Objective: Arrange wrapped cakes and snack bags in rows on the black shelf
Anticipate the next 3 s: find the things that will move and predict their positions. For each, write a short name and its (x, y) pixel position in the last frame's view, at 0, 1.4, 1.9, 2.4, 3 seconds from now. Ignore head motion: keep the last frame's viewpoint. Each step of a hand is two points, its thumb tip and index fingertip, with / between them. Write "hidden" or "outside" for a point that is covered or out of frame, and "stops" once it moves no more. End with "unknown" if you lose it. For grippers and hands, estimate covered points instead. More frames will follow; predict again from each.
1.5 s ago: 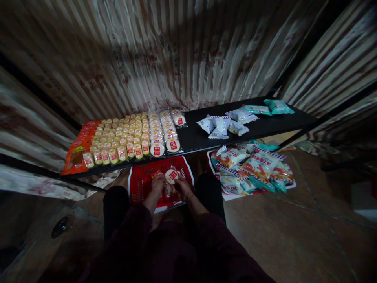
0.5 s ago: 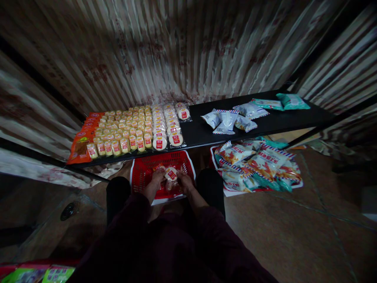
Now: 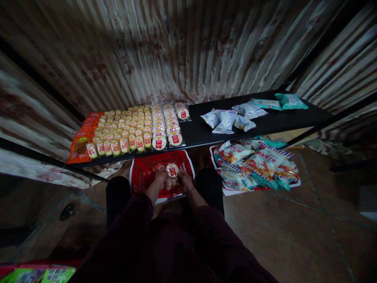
right hand: (177, 173)/(179, 171) (175, 172)/(176, 167) (172, 173)/(171, 169) (173, 173)/(175, 169) (176, 173)/(177, 169)

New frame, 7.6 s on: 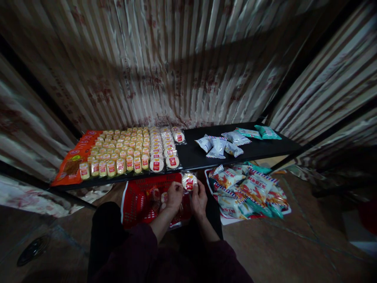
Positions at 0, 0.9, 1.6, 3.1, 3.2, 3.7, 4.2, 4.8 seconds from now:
round white wrapped cake with red label: (189, 182) (194, 158) (191, 151) (182, 143) stops
left hand: (182, 188)/(182, 186) (187, 165)/(187, 162) (188, 161)/(187, 153) (186, 152)/(184, 146) (187, 152)/(184, 145) (187, 151)/(186, 146) (186, 147)/(187, 145) (186, 148)/(189, 147)
right hand: (196, 184)/(195, 180) (201, 159)/(200, 157) (197, 153)/(196, 150) (189, 145)/(188, 142) stops

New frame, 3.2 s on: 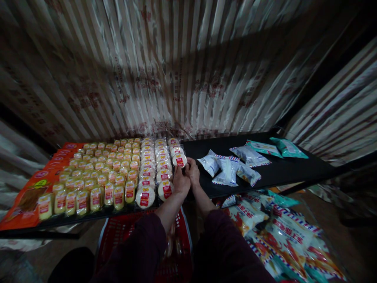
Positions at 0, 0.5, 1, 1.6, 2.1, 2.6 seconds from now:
left hand: (185, 175)/(182, 164) (185, 174)/(184, 165) (184, 168)/(186, 165) (184, 169)/(188, 168) (186, 174)/(191, 173) (191, 191)/(194, 185)
right hand: (187, 165)/(185, 160) (185, 164)/(185, 158) (186, 166)/(184, 159) (187, 167)/(185, 159) (188, 172)/(186, 163) (191, 186)/(187, 177)

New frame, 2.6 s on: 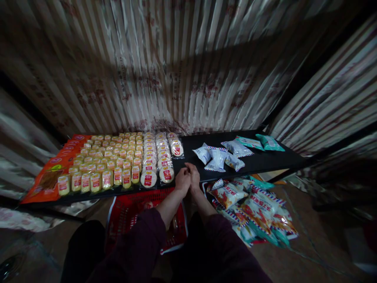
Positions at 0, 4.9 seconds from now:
left hand: (187, 174)/(190, 170) (151, 213)/(151, 214)
right hand: (188, 172)/(184, 164) (167, 216)/(167, 209)

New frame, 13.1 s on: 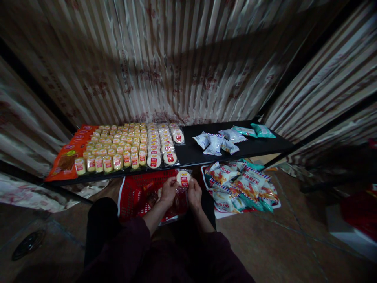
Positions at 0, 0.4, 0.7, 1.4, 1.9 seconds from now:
round white wrapped cake with red label: (183, 178) (190, 171) (191, 162) (188, 148) (186, 143)
left hand: (179, 183)/(178, 179) (185, 176)/(185, 172) (185, 169)/(184, 165) (186, 158)/(186, 152) (186, 151)/(186, 147)
right hand: (192, 179)/(187, 178) (199, 171)/(193, 171) (199, 161)/(193, 163) (194, 148)/(193, 146) (191, 146)/(190, 142)

